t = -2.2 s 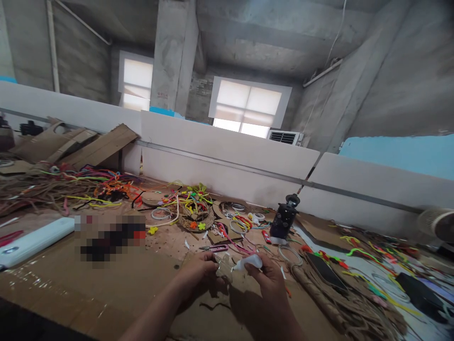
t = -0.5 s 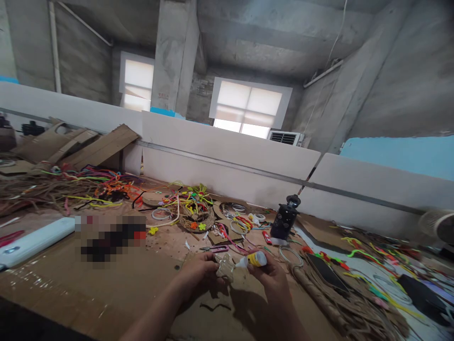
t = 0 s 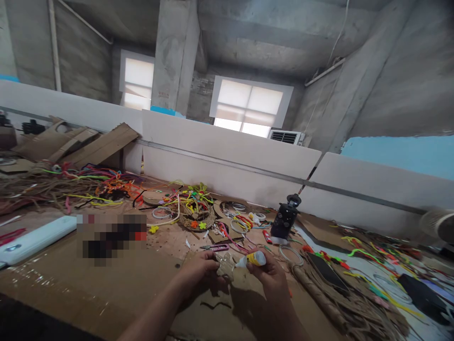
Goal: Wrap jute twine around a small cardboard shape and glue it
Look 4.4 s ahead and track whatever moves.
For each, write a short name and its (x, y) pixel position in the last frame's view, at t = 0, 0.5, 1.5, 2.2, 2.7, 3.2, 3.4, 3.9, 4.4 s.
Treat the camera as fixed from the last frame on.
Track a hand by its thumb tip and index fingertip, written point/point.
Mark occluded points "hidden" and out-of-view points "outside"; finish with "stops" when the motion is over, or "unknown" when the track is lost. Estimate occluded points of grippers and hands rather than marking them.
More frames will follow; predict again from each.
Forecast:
right hand: (247, 262)/(249, 258) (247, 262)/(249, 262) (247, 261)/(249, 264) (247, 261)/(250, 264) (247, 261)/(250, 265) (245, 263)/(249, 269) (245, 262)/(248, 266) (249, 260)/(249, 254) (249, 261)/(251, 255)

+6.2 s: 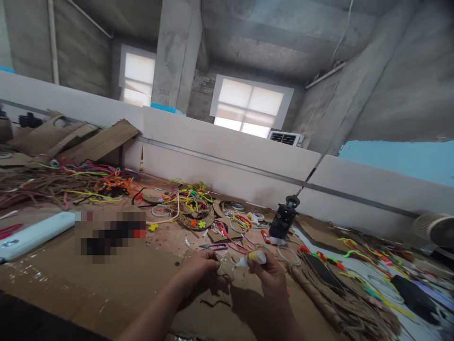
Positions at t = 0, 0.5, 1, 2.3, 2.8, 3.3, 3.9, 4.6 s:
right hand: (248, 258)/(250, 261) (246, 260)/(249, 263) (248, 259)/(250, 256) (248, 259)/(250, 253) (250, 257)/(252, 251) (252, 258)/(254, 250) (255, 262)/(257, 253) (248, 267)/(249, 257)

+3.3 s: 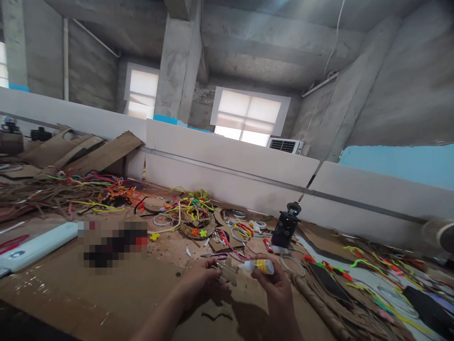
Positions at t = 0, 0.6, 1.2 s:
right hand: (254, 269)/(256, 260) (256, 272)/(258, 263) (249, 277)/(251, 267)

